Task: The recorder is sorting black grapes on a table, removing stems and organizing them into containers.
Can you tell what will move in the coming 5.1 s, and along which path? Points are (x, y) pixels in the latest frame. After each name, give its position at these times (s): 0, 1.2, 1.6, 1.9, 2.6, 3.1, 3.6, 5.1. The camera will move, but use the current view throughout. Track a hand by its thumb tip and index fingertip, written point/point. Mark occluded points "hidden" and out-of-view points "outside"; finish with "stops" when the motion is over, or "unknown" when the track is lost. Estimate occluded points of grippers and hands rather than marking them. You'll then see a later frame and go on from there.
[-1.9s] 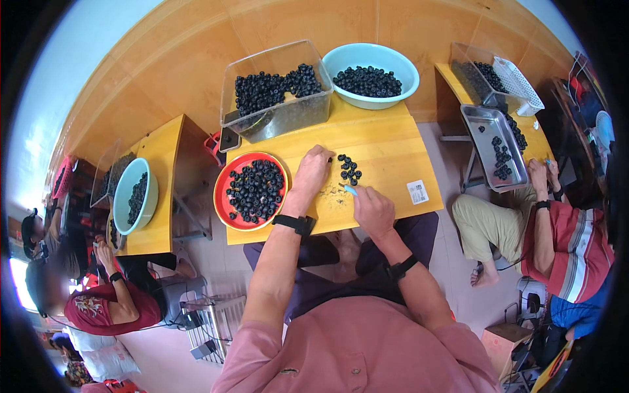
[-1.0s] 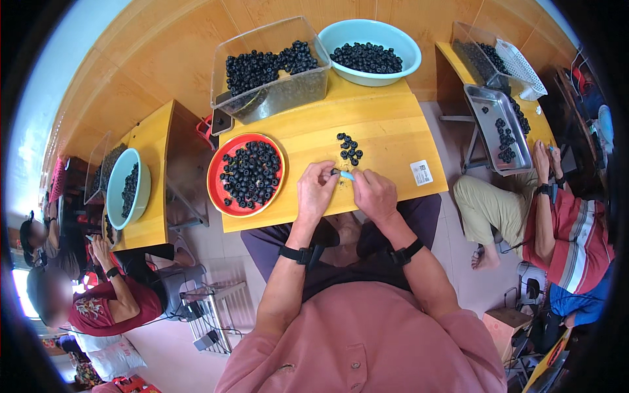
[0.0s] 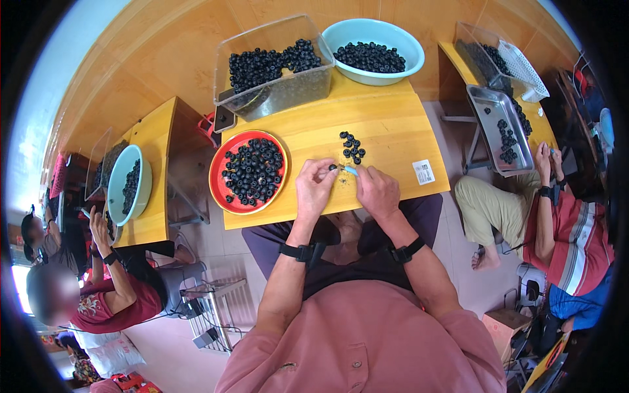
black grape: (347, 153) (344, 154) (342, 166) (341, 168) (342, 169) (337, 168) (336, 168) (332, 166)
left hand: (336, 171)/(330, 161) (345, 159)/(340, 151) (345, 169)/(339, 163) (342, 170)/(336, 161) (343, 173)/(337, 162) (340, 172)/(336, 163) (343, 171)/(335, 166) (337, 169)/(332, 161)

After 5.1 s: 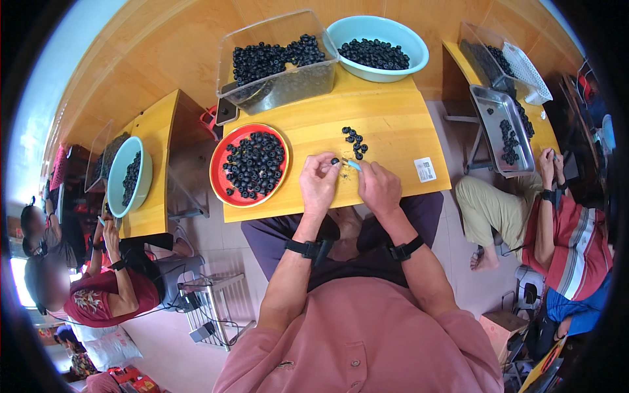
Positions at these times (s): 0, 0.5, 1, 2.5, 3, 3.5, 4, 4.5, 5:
small knife with light blue handle: (353, 165) (365, 163) (395, 172) (352, 169) (352, 169) (354, 164) (359, 162) (369, 160) (369, 160)
black grape: (359, 156) (359, 156) (357, 155) (341, 164) (343, 165) (338, 163) hidden hidden hidden
black grape: (357, 147) (357, 147) (357, 147) (357, 147) (357, 147) (357, 147) (357, 147) (358, 145) (339, 154)
left hand: (339, 165)/(334, 157) (294, 162)/(292, 154) (358, 159)/(356, 149) (343, 169)/(339, 155) (344, 171)/(341, 157) (340, 167)/(334, 154) (292, 162)/(289, 156) (356, 150)/(361, 140) (344, 158)/(343, 150)
right hand: (362, 170)/(362, 165) (370, 168)/(370, 162) (397, 177)/(398, 173) (361, 173)/(362, 170) (362, 173)/(362, 169) (364, 169)/(365, 168) (366, 168)/(367, 164) (373, 164)/(374, 158) (372, 164)/(373, 158)

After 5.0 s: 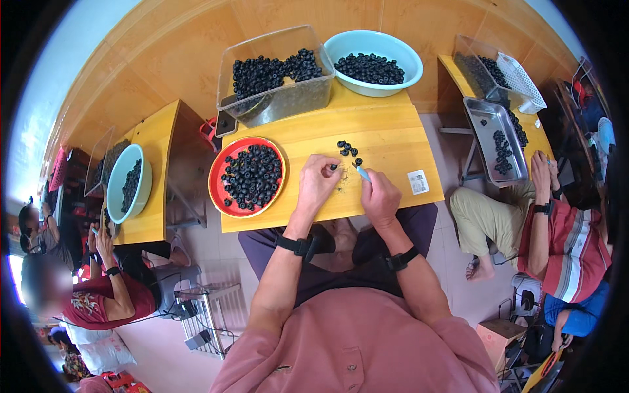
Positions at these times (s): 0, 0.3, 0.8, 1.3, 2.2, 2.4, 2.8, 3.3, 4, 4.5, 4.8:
small knife with light blue handle: (362, 173) (358, 174) (346, 182) (348, 177) (349, 177) (349, 178) (348, 180) (345, 182) (357, 176) (383, 175) (381, 174)
black grape: (359, 161) (359, 161) (359, 161) (359, 161) (359, 161) (359, 161) (359, 161) (359, 161) (359, 161) (345, 165) (338, 167)
left hand: (338, 171)/(337, 164) (338, 180)/(336, 176) (337, 182)/(331, 169) (336, 182)/(331, 171) (336, 182)/(331, 177) (335, 180)/(331, 171) (334, 180)/(331, 170) (337, 184)/(334, 172) (291, 176)/(289, 169) (362, 164)/(360, 154) (356, 164)/(358, 158)
right hand: (365, 177)/(366, 171) (363, 179)/(364, 174) (355, 185)/(356, 182) (357, 182)/(358, 180) (356, 182)/(358, 178) (356, 182)/(358, 178) (355, 184)/(356, 180) (354, 185)/(354, 182) (363, 181)/(362, 175) (383, 177)/(383, 173) (381, 177)/(383, 172)

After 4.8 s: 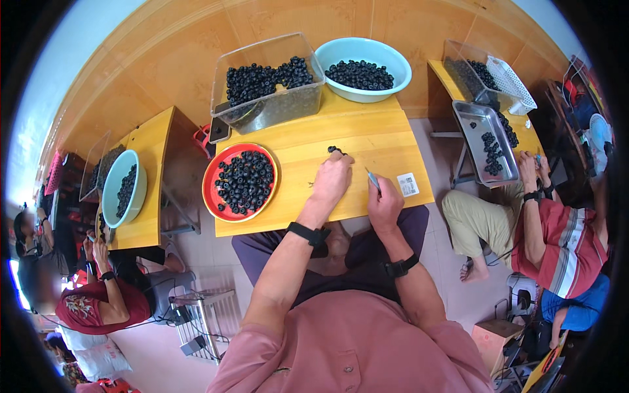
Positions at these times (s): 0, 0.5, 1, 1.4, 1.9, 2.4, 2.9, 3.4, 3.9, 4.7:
small knife with light blue handle: (372, 178) (348, 175) (336, 183) (335, 185) (336, 179) (338, 180) (334, 181) (334, 181) (339, 180) (333, 186)
black grape: (336, 157) (336, 157) (336, 157) (336, 157) (336, 157) (336, 157) (327, 153) (319, 148) (320, 182) (324, 183)
left hand: (347, 169)/(349, 163) (322, 180)/(321, 172) (326, 184)/(321, 173) (327, 186)/(323, 174) (323, 182)/(319, 174) (262, 177)/(260, 170) (335, 158)/(337, 152) (324, 150)/(323, 144) (324, 185)/(319, 177) (327, 187)/(320, 177)
right hand: (372, 180)/(374, 176) (351, 180)/(352, 176) (345, 188)/(346, 185) (344, 188)/(344, 186) (347, 184)/(347, 182) (349, 185)/(347, 181) (346, 188)/(346, 185) (347, 188)/(346, 186) (347, 185)/(348, 182) (343, 189)/(343, 186)

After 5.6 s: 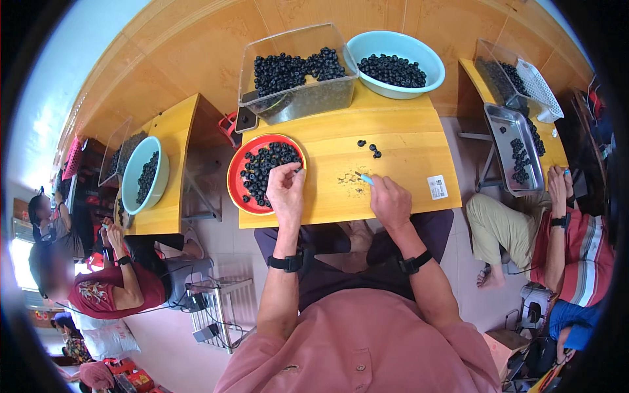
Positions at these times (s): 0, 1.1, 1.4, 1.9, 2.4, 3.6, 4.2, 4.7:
black grape: (297, 170) (349, 180) (350, 181) (351, 180) (348, 181) hidden hidden hidden
black grape: (362, 143) (362, 143) (362, 143) (362, 143) (362, 143) (360, 143) (330, 171) (346, 179)
left hand: (304, 173)/(298, 168) (352, 183)/(345, 173) (351, 183)/(345, 172) (351, 184)/(346, 172) (352, 184)/(344, 173) (359, 145)/(359, 137) (333, 173)/(329, 164) (349, 183)/(345, 173)

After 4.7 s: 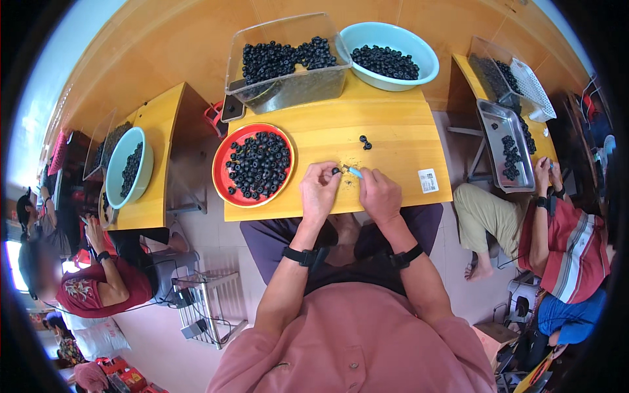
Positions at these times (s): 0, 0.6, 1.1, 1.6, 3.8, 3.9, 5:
black grape: (363, 139) (363, 139) (363, 139) (363, 139) (339, 171) stops

